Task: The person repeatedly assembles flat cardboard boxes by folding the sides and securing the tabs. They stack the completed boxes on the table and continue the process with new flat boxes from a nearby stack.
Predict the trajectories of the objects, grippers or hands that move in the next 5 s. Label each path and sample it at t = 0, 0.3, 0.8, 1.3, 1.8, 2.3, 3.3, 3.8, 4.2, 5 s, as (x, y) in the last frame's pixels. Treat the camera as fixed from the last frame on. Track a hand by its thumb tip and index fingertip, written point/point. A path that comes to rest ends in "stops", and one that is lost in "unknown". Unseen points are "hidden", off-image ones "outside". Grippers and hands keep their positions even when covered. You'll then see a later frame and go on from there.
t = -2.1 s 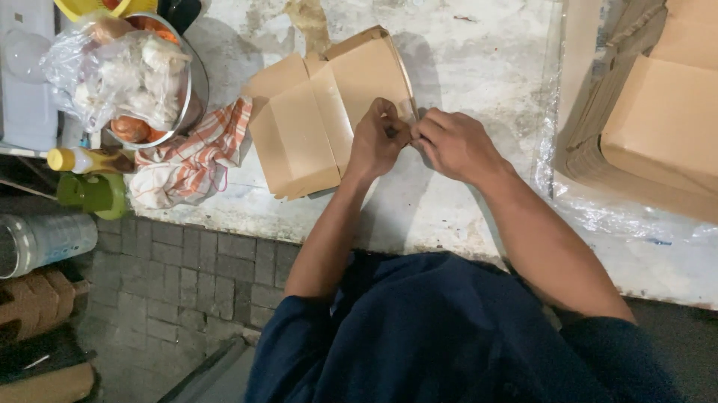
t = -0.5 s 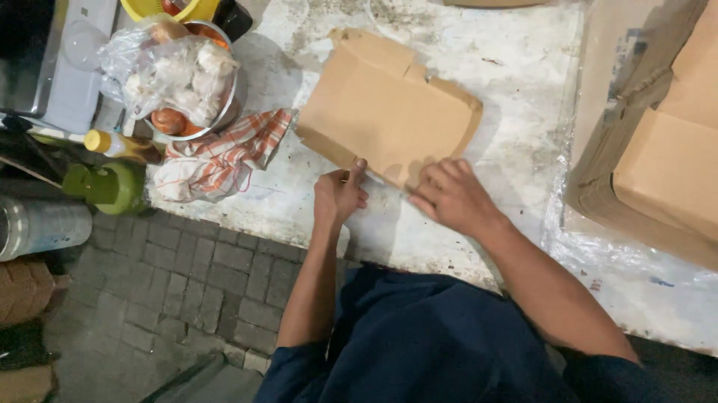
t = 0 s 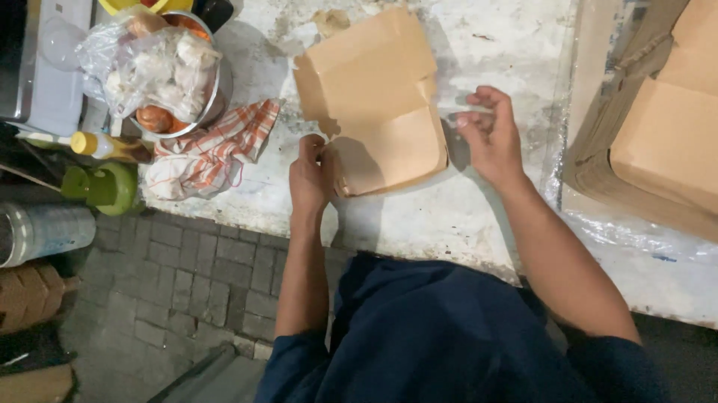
brown cardboard clamshell box: (370, 106) (386, 120) (363, 127) (454, 113) (452, 104) (480, 111) (466, 121) (418, 109) (407, 102) (405, 113)
left hand: (326, 153)/(320, 144) (337, 157)/(329, 142) (407, 150)/(408, 149) (394, 145)/(387, 130) (408, 133)/(410, 128) (416, 143)/(422, 148) (421, 144)/(396, 100) (355, 106)/(352, 81) (466, 144)/(443, 112) (443, 155)/(441, 159)
right hand: (460, 121)/(480, 92) (436, 147)/(455, 103) (448, 137)/(434, 113) (430, 159)/(431, 154) (433, 154)/(435, 153) (446, 154)/(450, 151) (408, 181)/(410, 140) (498, 117)/(518, 98) (466, 127)/(476, 106) (442, 137)/(459, 111)

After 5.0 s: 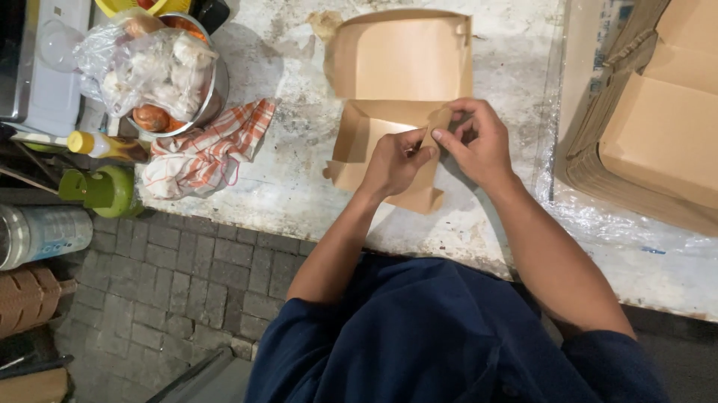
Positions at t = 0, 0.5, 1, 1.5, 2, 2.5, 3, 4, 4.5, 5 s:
brown cardboard clamshell box: (398, 106) (382, 118) (384, 123) (381, 122) (370, 125) (349, 122) (347, 113) (354, 143) (361, 120) (388, 115)
left hand: (436, 147)/(434, 152) (427, 148)/(421, 141) (429, 153)/(425, 149) (432, 149)/(423, 142) (426, 154)/(420, 136) (403, 135)/(396, 124) (388, 128)/(382, 116) (412, 145)/(402, 149) (447, 129)/(438, 123) (398, 90)/(385, 58)
right hand: (435, 129)/(451, 103) (435, 145)/(432, 123) (437, 140)/(430, 132) (432, 142)/(425, 136) (427, 138)/(441, 127) (443, 128)/(415, 113) (406, 190)/(412, 181) (423, 150)/(440, 139) (408, 172)/(436, 117) (463, 118)/(450, 102)

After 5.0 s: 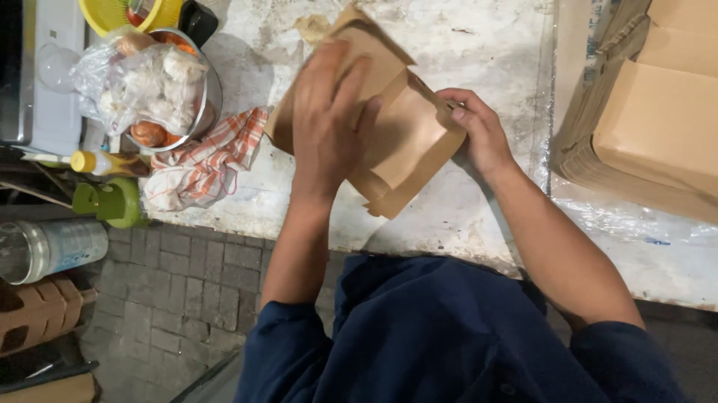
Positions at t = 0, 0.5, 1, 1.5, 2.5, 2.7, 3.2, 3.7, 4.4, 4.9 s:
brown cardboard clamshell box: (376, 118) (385, 128) (412, 74) (351, 121) (365, 127) (365, 131) (358, 147) (359, 146) (421, 82) (415, 76)
left hand: (381, 94)/(366, 62) (363, 117)/(376, 88) (358, 137)/(356, 114) (412, 129)/(394, 149) (423, 134)/(425, 136) (423, 140)/(420, 133) (425, 142)/(427, 122) (428, 143)/(427, 125) (347, 142)/(322, 120) (382, 140)/(342, 100)
right hand: (454, 115)/(440, 99) (453, 120)/(442, 96) (509, 70)/(474, 75) (453, 122)/(457, 105) (437, 125)/(434, 121) (437, 123)/(457, 89) (432, 124)/(435, 112) (434, 124)/(431, 115) (490, 77)/(511, 61) (466, 102)/(495, 83)

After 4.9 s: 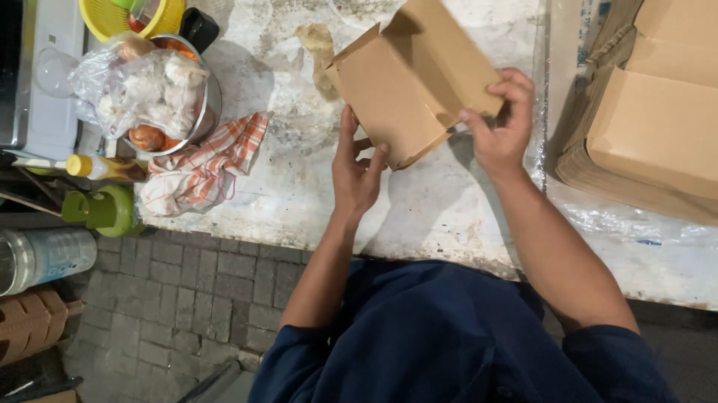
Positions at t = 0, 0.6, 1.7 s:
brown cardboard clamshell box: (415, 84) (392, 100) (377, 101)
left hand: (384, 146)/(345, 107) (409, 144)/(360, 103) (372, 136)/(351, 111)
right hand: (464, 109)/(492, 91) (422, 157)/(422, 137) (418, 172)/(408, 142)

